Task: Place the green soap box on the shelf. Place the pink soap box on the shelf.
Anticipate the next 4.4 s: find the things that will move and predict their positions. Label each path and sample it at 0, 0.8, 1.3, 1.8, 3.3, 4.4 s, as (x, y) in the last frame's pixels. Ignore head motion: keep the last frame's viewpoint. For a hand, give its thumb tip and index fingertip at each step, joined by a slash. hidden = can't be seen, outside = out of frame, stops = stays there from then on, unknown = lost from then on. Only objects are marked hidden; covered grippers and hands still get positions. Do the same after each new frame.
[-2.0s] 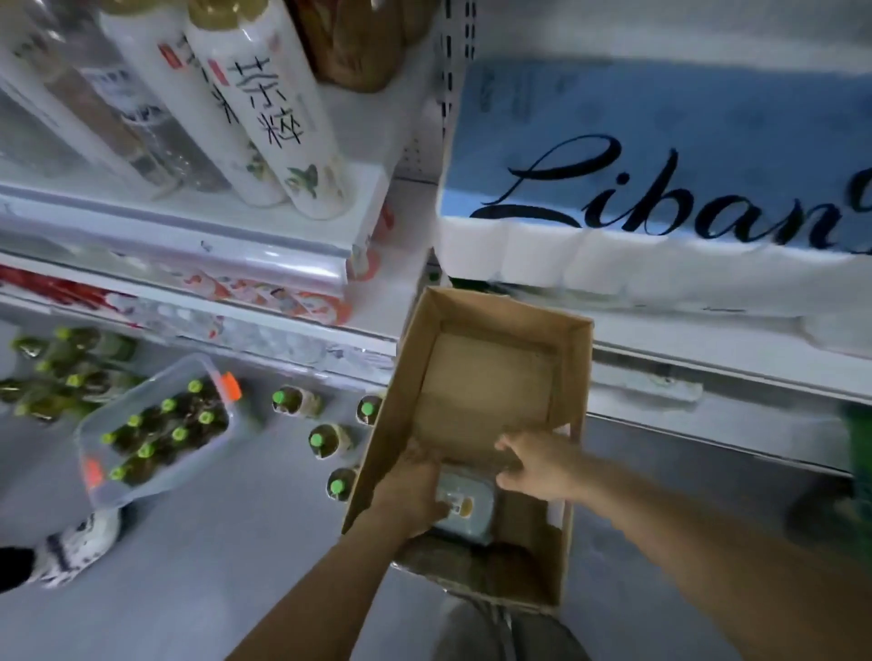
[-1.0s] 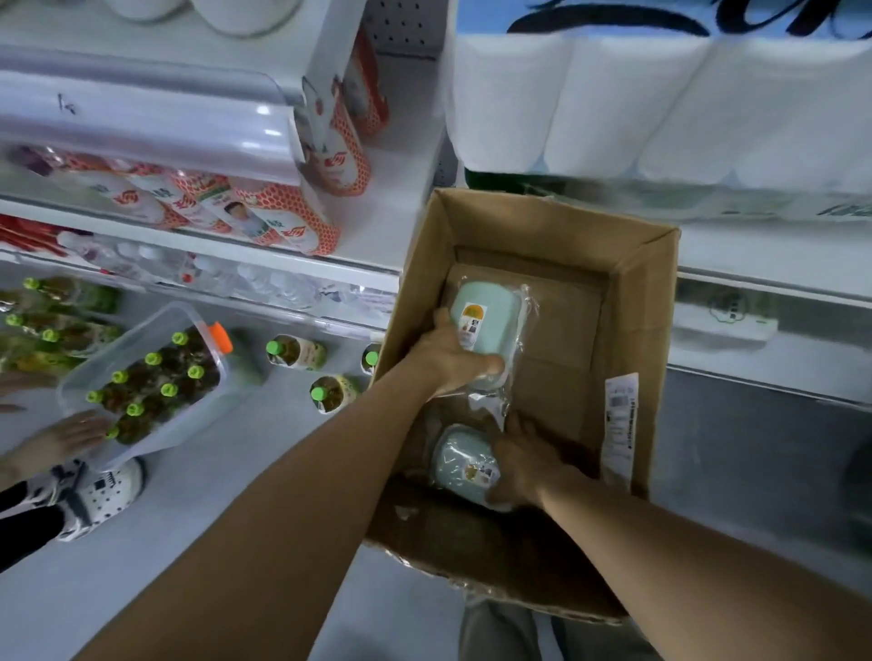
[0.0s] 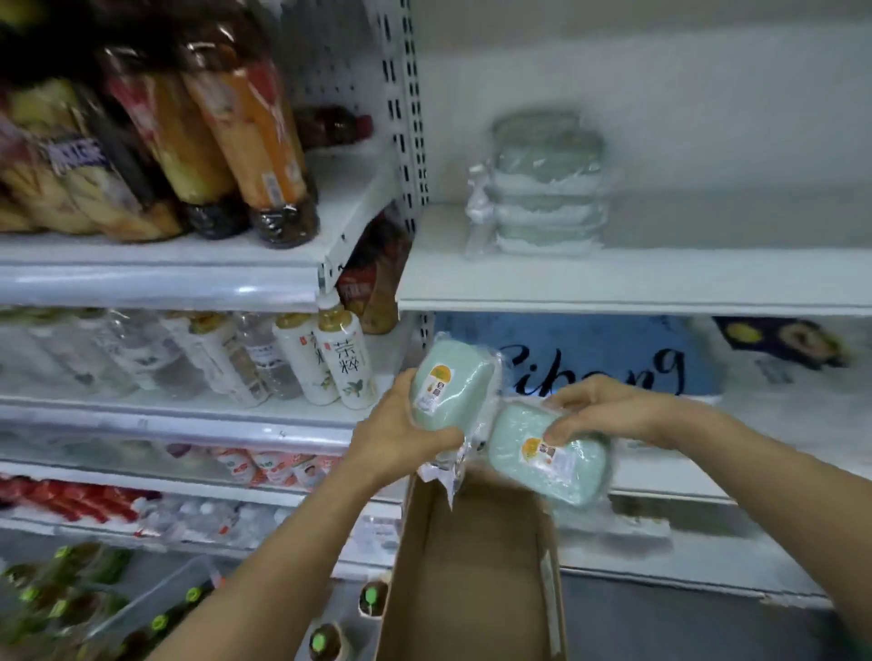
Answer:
green soap box: (452, 388) (485, 198) (455, 131) (450, 126) (547, 110) (547, 110)
green soap box: (548, 452) (658, 266) (704, 147) (530, 83) stops
left hand: (467, 438)/(436, 377) (501, 259)/(458, 183) (465, 178)/(416, 111) (452, 161)/(409, 102) (575, 177)/(551, 108) outside
right hand: (548, 446)/(544, 434) (654, 217)/(664, 218) (694, 158)/(742, 121) (539, 102)/(527, 63) (664, 157)/(663, 118) outside

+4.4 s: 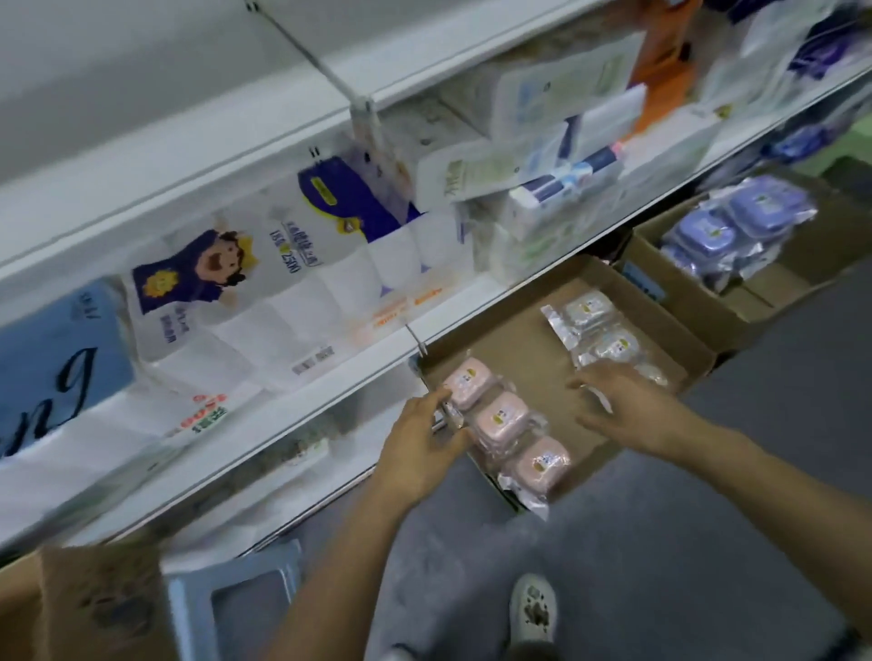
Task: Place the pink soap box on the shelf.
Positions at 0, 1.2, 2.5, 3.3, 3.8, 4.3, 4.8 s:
pink soap box: (467, 382) (477, 376) outside outside outside outside outside
pink soap box: (500, 418) (516, 408) (132, 249) outside outside outside outside
left hand: (471, 432)/(452, 392) (485, 399)/(458, 365) outside outside outside outside outside
right hand: (577, 415)/(570, 389) (494, 406)/(549, 408) (171, 318)/(120, 175) outside outside outside outside

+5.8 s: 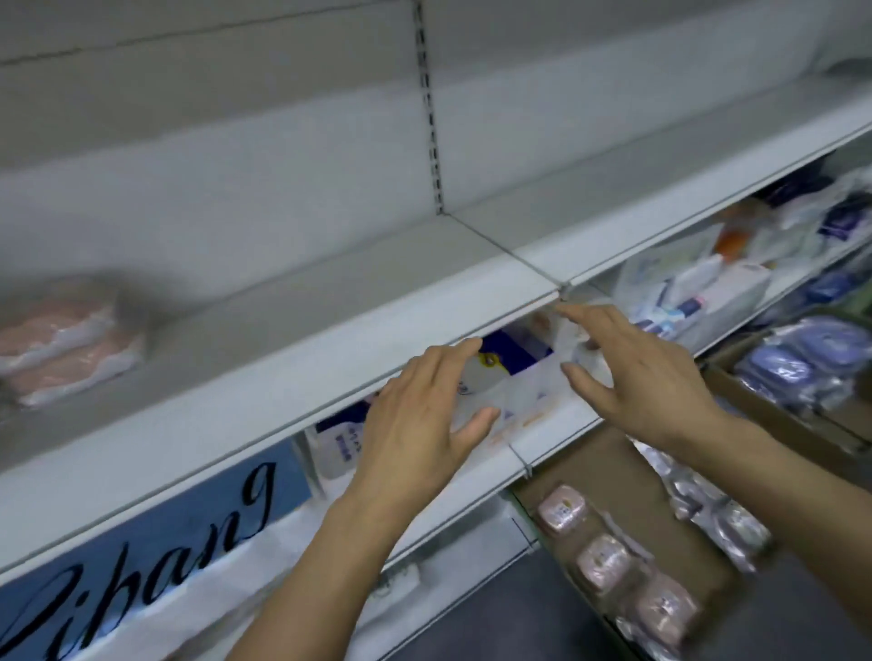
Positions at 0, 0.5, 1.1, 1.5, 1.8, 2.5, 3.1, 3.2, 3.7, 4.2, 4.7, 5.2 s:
pink soap box: (604, 560) (604, 560) (619, 558) (614, 554) (609, 509) (491, 449) outside outside outside outside (19, 287) (25, 290)
pink soap box: (664, 608) (664, 608) (660, 624) (682, 558) (674, 506) (568, 401) (153, 401) (96, 428) (50, 424) outside (56, 415) (51, 412)
left hand: (495, 407)/(477, 339) (651, 541)/(637, 516) (628, 585)/(596, 540) (630, 583)/(586, 525) (642, 529)/(583, 489) (551, 467)/(462, 421) (21, 544)/outside outside outside (7, 404)/outside outside/(40, 395) (15, 423)/outside
right hand: (567, 369)/(558, 310) (731, 546)/(718, 530) (703, 639)/(651, 597) (690, 591)/(686, 547) (673, 527)/(681, 503) (584, 442)/(555, 380) (164, 438)/(183, 360) (107, 463)/(111, 393) outside outside (7, 305)/outside (16, 296)/outside

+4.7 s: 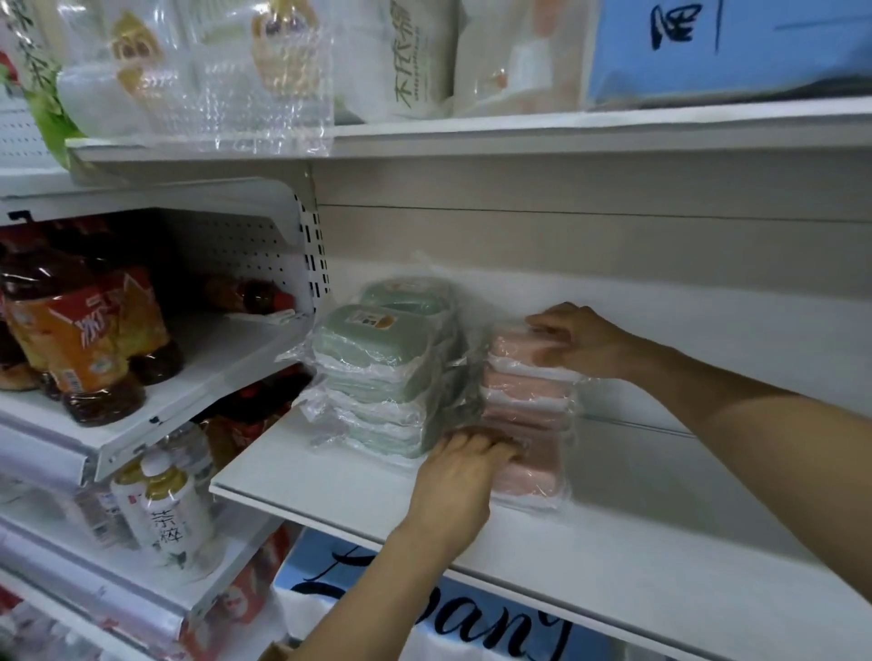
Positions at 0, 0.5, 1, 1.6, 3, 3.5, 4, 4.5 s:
pink soap box: outside outside outside outside outside outside outside (482, 549)
pink soap box: outside outside outside outside outside outside outside (634, 458)
left hand: (470, 481)/(525, 444) (540, 480)/(522, 416) outside outside outside outside outside (546, 630)/(458, 513)
right hand: (531, 363)/(526, 322) (580, 382)/(575, 334) outside outside outside outside outside (643, 516)/(655, 386)

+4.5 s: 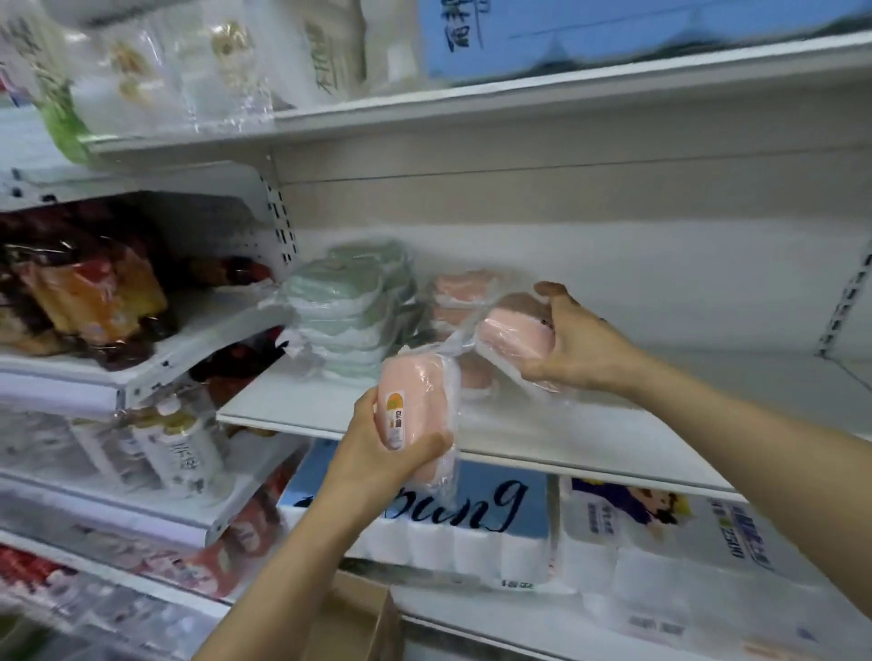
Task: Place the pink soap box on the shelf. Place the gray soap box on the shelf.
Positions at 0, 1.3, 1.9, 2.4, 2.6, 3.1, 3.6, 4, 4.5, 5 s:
pink soap box: (416, 409) (450, 307) stops
pink soap box: (519, 338) (453, 350) stops
left hand: (447, 432)/(395, 382) (431, 388)/(422, 353) (449, 367)/(425, 307) outside outside outside outside outside outside outside
right hand: (520, 370)/(533, 288) (470, 293)/(471, 301) (505, 301)/(519, 278) outside unknown

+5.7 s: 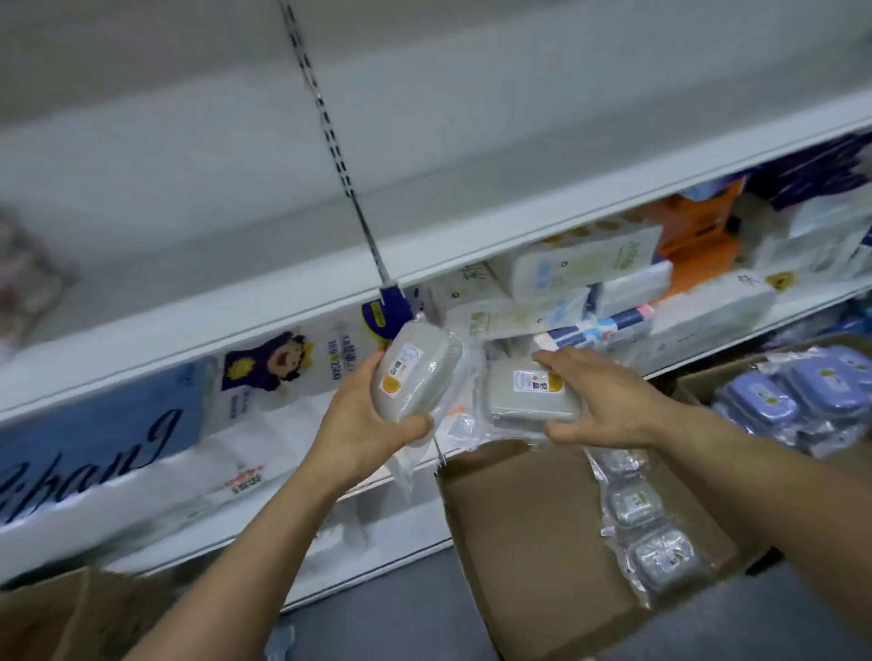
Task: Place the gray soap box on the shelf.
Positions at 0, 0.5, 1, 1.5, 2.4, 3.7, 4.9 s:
gray soap box: (414, 372) (182, 303) (110, 313) (74, 280) (64, 268) hidden hidden
gray soap box: (531, 393) (355, 252) (222, 223) (89, 196) (29, 227) hidden hidden
gray soap box: (634, 503) (634, 503) (634, 503) (634, 503) (634, 503) (634, 503) (609, 487)
gray soap box: (665, 559) (665, 559) (665, 559) (665, 559) (665, 559) (665, 559) (650, 550)
left hand: (432, 421)/(401, 360) (228, 344)/(161, 303) (113, 353)/(54, 304) (105, 325)/(112, 275) (100, 297)/(85, 258) (639, 482)/(636, 473) (616, 512)/(589, 494)
right hand: (543, 430)/(531, 352) (356, 278)/(382, 225) (226, 243)/(269, 193) (107, 217)/(135, 182) (68, 229)/(61, 195) (706, 516)/(714, 521) (642, 534)/(661, 539)

